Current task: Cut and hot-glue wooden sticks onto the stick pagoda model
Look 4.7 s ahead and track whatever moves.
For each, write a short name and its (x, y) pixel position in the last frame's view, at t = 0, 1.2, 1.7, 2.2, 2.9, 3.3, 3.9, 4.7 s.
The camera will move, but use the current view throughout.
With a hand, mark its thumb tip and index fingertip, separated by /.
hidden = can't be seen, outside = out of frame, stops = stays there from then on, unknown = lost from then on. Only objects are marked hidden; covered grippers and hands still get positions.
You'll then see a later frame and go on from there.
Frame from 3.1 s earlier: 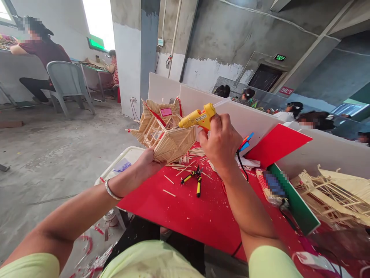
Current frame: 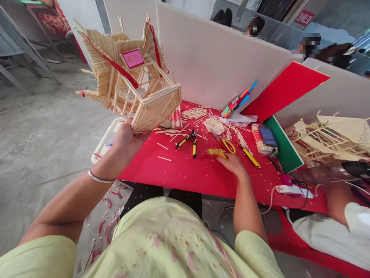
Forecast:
wooden stick pagoda model: (134, 81) (130, 80) (132, 82) (130, 81) (137, 92) stops
yellow hot glue gun: (219, 154) (209, 154) stops
short wooden stick: (165, 159) (174, 147) (179, 142) (179, 131) (154, 111) (155, 112) (154, 116) (153, 117)
left hand: (140, 119)/(140, 110) (137, 124)/(135, 121) (138, 125)/(135, 121) (137, 125)/(135, 120) (138, 128)/(139, 123) (139, 129)/(140, 124) stops
right hand: (219, 157)/(219, 157) (173, 148)/(173, 148) (177, 145)/(177, 144) (181, 133)/(178, 131) (174, 107)/(155, 107) (174, 107)/(158, 107) (163, 133)/(157, 111) (160, 131)/(156, 111)

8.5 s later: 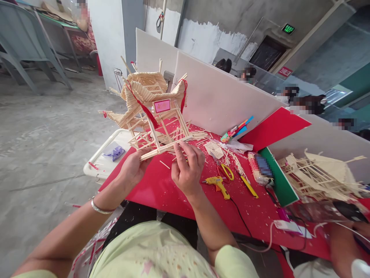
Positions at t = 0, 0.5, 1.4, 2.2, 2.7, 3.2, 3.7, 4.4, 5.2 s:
wooden stick pagoda model: (153, 114) (152, 115) (151, 115) (151, 124) (148, 126) (145, 127) stops
yellow hot glue gun: (217, 184) (217, 184) (217, 183) (221, 166) (211, 141) (196, 144) (189, 145) (189, 146) (198, 142)
left hand: (148, 150)/(149, 148) (148, 150)/(150, 146) (149, 151)/(150, 149) (150, 161)/(150, 161) (149, 163)/(149, 163) stops
right hand: (178, 160)/(176, 142) (177, 160)/(174, 142) (226, 194)/(229, 190) (222, 178)/(220, 172) (209, 150)/(212, 145) (199, 150)/(203, 142) (197, 150)/(197, 143) (197, 150)/(197, 146) (207, 147)/(207, 142)

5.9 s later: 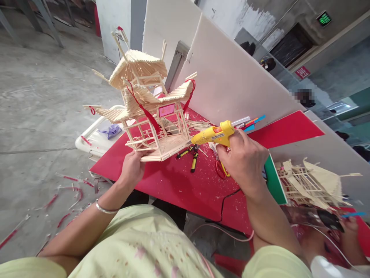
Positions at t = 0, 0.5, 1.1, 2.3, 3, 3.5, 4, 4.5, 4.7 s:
yellow hot glue gun: (217, 135) (215, 171) (216, 178) stops
short wooden stick: hidden hidden hidden (185, 153) (178, 151) stops
right hand: (222, 142)/(225, 138) (218, 177)/(216, 174) (189, 163)/(187, 162) (197, 152)/(188, 150) (190, 151)/(181, 149) (188, 160)/(186, 154) (180, 162)/(180, 151) (178, 164)/(179, 151) (176, 163)/(182, 150)

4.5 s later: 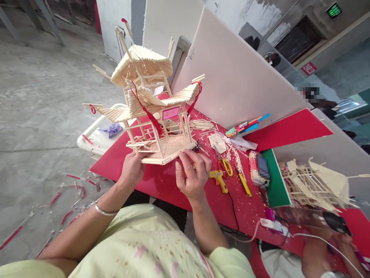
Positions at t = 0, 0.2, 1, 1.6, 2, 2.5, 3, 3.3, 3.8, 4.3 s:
wooden stick pagoda model: (151, 106) (152, 106) (152, 105) (153, 105) (155, 109) (156, 107) (161, 107) (162, 107) (160, 108) (153, 108)
left hand: (151, 150)/(151, 148) (151, 151)/(150, 148) (151, 150)/(150, 149) (151, 151)/(150, 149) (151, 152)/(150, 153) (148, 152)/(149, 152) (139, 153)/(145, 150) (135, 154)/(147, 152) (143, 150)/(145, 149) (145, 152)/(148, 150)
right hand: (178, 165)/(179, 152) (176, 164)/(183, 151) (173, 162)/(192, 148) (181, 167)/(193, 154) (175, 161)/(179, 151) (181, 155)/(186, 149) (187, 147)/(186, 140) (186, 147)/(186, 142) (186, 149)/(186, 139) (187, 151)/(187, 135)

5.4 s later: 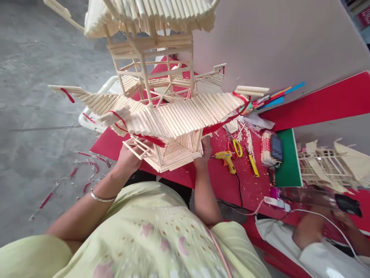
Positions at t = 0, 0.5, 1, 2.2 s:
wooden stick pagoda model: (159, 97) (152, 89) (147, 74) (134, 55)
left hand: (150, 144)/(145, 143) (149, 142)/(145, 139) (147, 136)/(149, 130) (147, 123)/(148, 123)
right hand: (191, 140)/(192, 136) (190, 139)/(193, 125) (190, 131)/(201, 112) (193, 130)/(190, 133)

